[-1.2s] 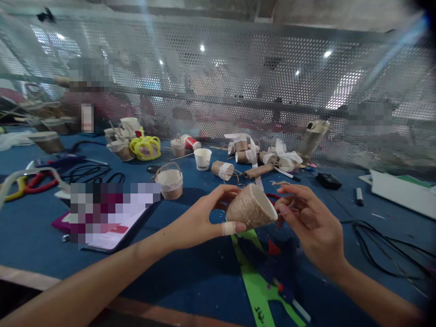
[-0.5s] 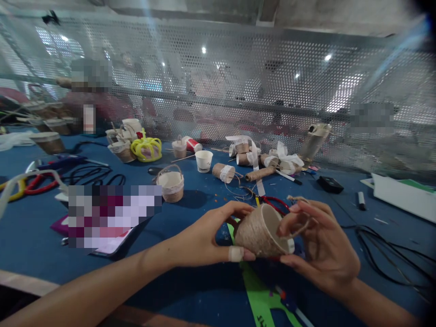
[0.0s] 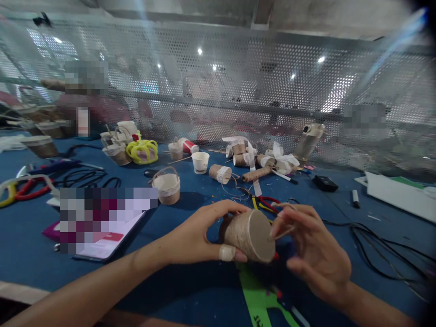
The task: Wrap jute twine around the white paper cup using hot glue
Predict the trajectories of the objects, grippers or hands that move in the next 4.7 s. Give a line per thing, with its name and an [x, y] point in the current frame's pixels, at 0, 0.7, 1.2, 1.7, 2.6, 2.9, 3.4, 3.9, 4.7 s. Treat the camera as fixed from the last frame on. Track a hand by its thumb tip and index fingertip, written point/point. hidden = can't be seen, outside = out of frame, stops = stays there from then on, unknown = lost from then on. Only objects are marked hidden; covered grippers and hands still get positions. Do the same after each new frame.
twine-wrapped paper cup: [249, 235] [217, 197] [229, 215] [236, 239] [245, 247] [245, 252] [243, 257] [234, 254] [234, 270]
short piece of jute twine: [286, 227] [270, 239] [291, 229] [278, 213] [241, 223] [251, 210] [249, 218] [270, 226] [280, 220]
left hand: [246, 261]/[249, 213] [213, 211]/[214, 183] [231, 224]/[229, 199] [231, 270]/[240, 226] [239, 282]/[248, 232] [240, 290]/[247, 236] [235, 301]/[246, 240] [232, 288]/[247, 236] [221, 321]/[252, 251]
right hand: [288, 255]/[288, 214] [282, 247]/[261, 222] [297, 240]/[282, 218] [278, 209]/[270, 203] [248, 227]/[240, 227] [252, 213]/[249, 215] [256, 220]/[250, 220] [268, 219]/[268, 224] [277, 198]/[278, 203]

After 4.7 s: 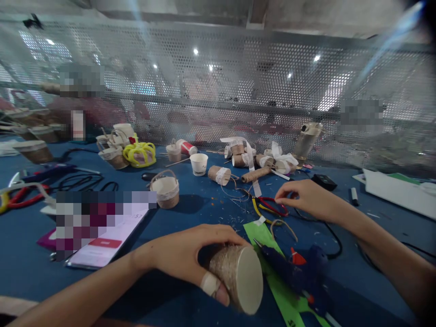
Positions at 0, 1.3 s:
twine-wrapped paper cup: [236, 276] [234, 263]
bunch of white ribbon: [281, 154] [362, 73]
left hand: outside/[254, 256] [216, 308]/[246, 236]
right hand: [278, 199]/[278, 204] [379, 66]/[328, 80]

